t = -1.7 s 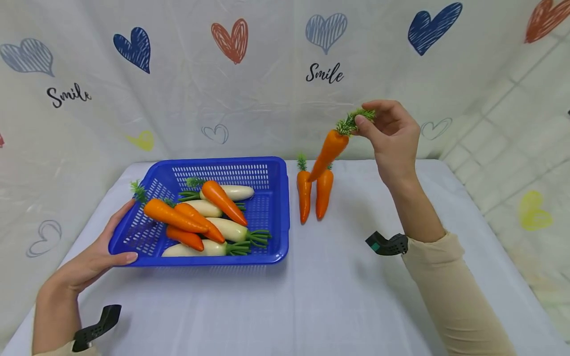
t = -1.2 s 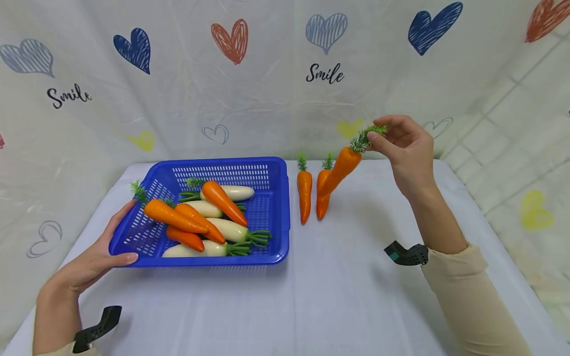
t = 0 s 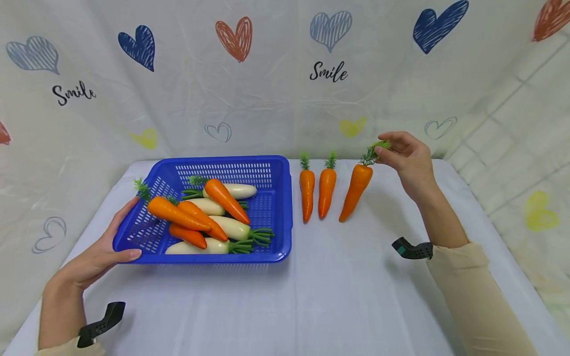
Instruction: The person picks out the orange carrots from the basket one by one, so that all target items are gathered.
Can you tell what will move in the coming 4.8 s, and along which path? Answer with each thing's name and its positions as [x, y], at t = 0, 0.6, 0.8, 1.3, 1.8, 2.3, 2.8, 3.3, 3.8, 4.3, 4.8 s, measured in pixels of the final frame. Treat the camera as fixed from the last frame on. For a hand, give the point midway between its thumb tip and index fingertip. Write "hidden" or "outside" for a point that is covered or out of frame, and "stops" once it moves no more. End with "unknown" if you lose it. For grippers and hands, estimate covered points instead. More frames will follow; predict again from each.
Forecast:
orange toy carrot: [357, 188] [351, 194] [349, 193] [345, 192] [343, 191] [344, 190] [346, 192] [343, 192] [339, 191] stops
right hand: [385, 144] [377, 152] [373, 154] [368, 155] [365, 156] [367, 156] [368, 164] [359, 177] [355, 177] stops

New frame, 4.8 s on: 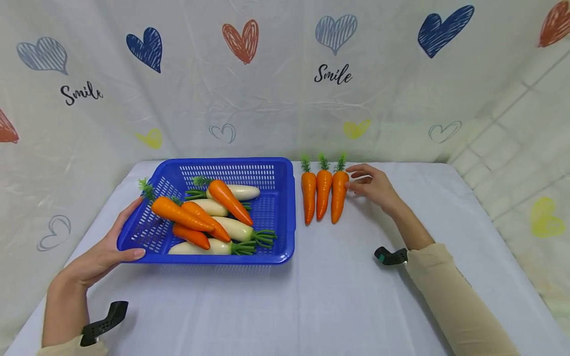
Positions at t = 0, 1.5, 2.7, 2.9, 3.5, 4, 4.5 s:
right hand: [355, 178] [320, 170] [285, 181] [281, 182] [266, 186] [254, 185] [247, 186]

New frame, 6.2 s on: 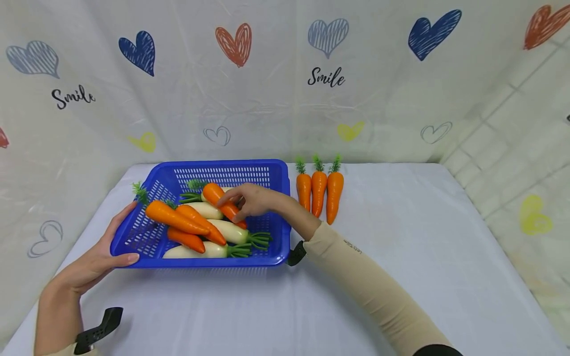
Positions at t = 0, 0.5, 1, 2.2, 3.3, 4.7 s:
orange toy carrot: [223, 203] [222, 199] [222, 192] [242, 174] [271, 166] [318, 171]
right hand: [232, 215] [231, 211] [230, 205] [247, 184] [276, 176] [323, 179]

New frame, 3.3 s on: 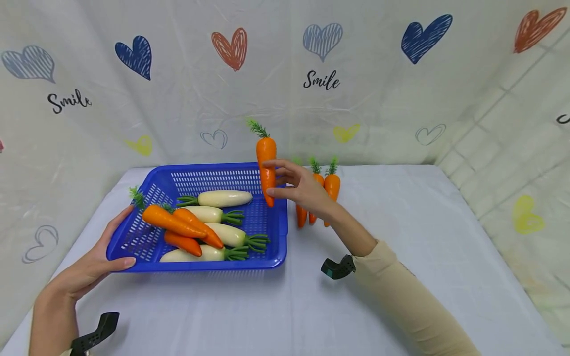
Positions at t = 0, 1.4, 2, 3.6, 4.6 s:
orange toy carrot: [267, 168] [314, 172] [330, 178] [347, 192] [347, 197]
right hand: [272, 178] [320, 181] [335, 184] [353, 197] [347, 185]

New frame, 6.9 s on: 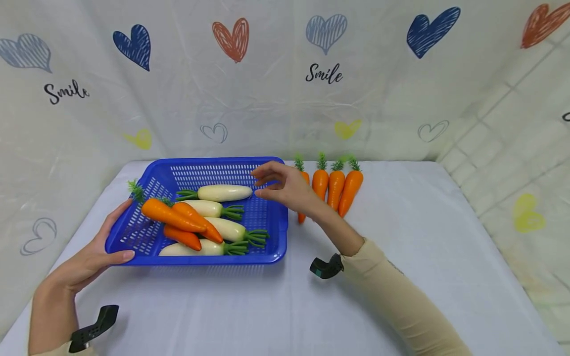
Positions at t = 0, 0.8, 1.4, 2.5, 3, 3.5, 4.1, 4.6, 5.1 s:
orange toy carrot: [168, 215] [168, 215] [168, 215] [174, 209] [174, 210] [175, 211] [190, 216] [196, 216] [206, 216]
right hand: [261, 183] [243, 190] [228, 200] [195, 216] [195, 222] [194, 226] [222, 219] [218, 217] [223, 220]

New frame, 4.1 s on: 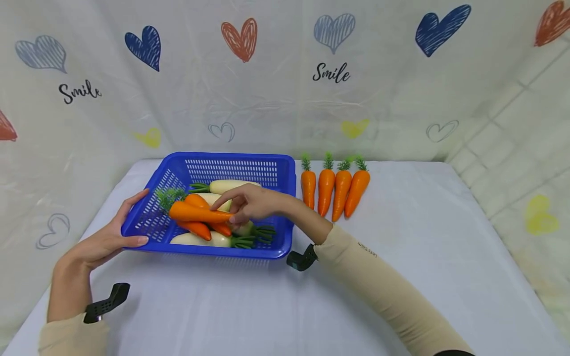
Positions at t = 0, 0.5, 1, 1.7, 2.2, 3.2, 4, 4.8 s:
orange toy carrot: [198, 214] [203, 214] [213, 214] [227, 196] [242, 182] [268, 167] [300, 162] [324, 165]
right hand: [228, 217] [225, 216] [230, 218] [232, 199] [245, 188] [273, 172] [304, 166] [329, 168]

